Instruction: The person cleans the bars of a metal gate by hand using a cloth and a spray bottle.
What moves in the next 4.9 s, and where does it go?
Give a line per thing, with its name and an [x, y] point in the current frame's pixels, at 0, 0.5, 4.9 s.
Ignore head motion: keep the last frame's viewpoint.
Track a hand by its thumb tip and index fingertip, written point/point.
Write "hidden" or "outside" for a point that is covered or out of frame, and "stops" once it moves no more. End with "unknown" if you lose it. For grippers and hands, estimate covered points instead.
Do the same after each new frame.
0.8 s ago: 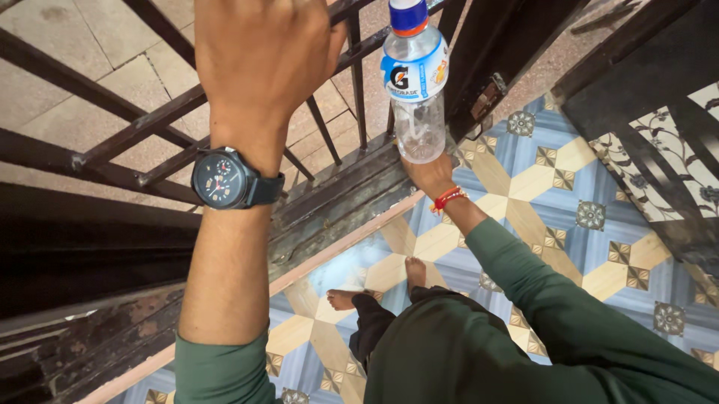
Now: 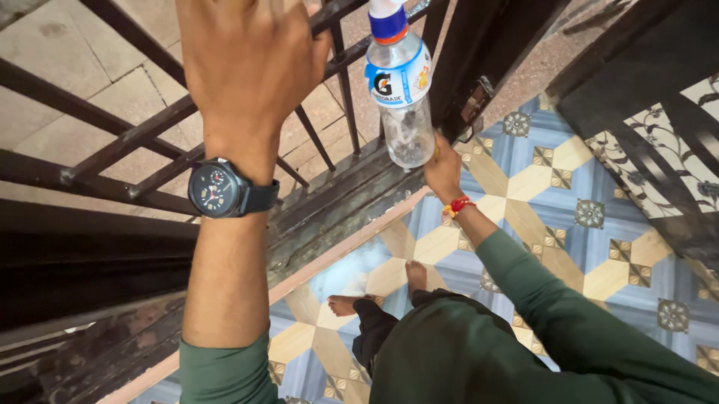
left hand: [308, 26]/[274, 21] [286, 35]/[264, 16] unknown
right hand: [417, 148]/[419, 134] [416, 147]/[421, 144] [332, 185]/[328, 182]

